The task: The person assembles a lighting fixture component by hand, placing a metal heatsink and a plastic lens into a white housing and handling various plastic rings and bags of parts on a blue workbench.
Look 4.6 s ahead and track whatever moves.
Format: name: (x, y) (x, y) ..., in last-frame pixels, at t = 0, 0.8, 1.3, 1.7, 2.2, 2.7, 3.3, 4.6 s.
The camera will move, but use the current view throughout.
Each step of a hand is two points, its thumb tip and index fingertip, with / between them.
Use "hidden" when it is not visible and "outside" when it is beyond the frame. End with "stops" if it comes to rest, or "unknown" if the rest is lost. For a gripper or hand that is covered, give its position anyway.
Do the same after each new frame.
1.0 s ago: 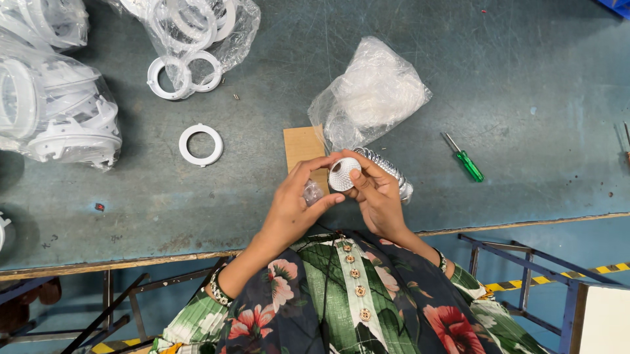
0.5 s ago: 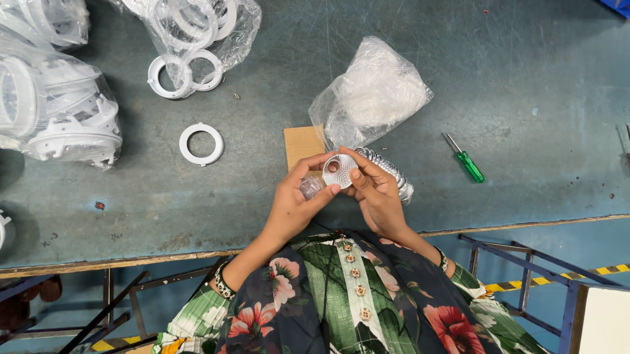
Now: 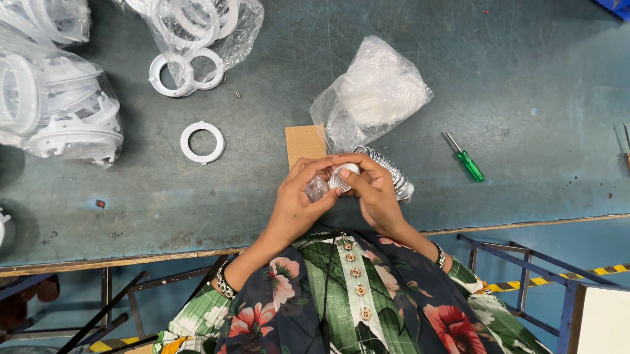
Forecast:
silver faceted reflector cup: (344, 177) (341, 182) (344, 179) (347, 179) (341, 175) (338, 177) (340, 177) (458, 58)
small stack of clear plastic lenses: (315, 189) (312, 186) (313, 183) (315, 183) (307, 179) stops
left hand: (337, 191)/(334, 160) (332, 184)/(334, 162) (334, 183)/(337, 162) (335, 183)/(337, 162) (328, 177)/(333, 159) (324, 178)/(331, 162) stops
right hand: (344, 172)/(337, 162) (344, 174)/(335, 166) (352, 170)/(338, 164) (353, 170)/(339, 164) (356, 176)/(340, 154) (353, 180)/(338, 158) (330, 197)/(337, 154) (446, 68)/(470, 44)

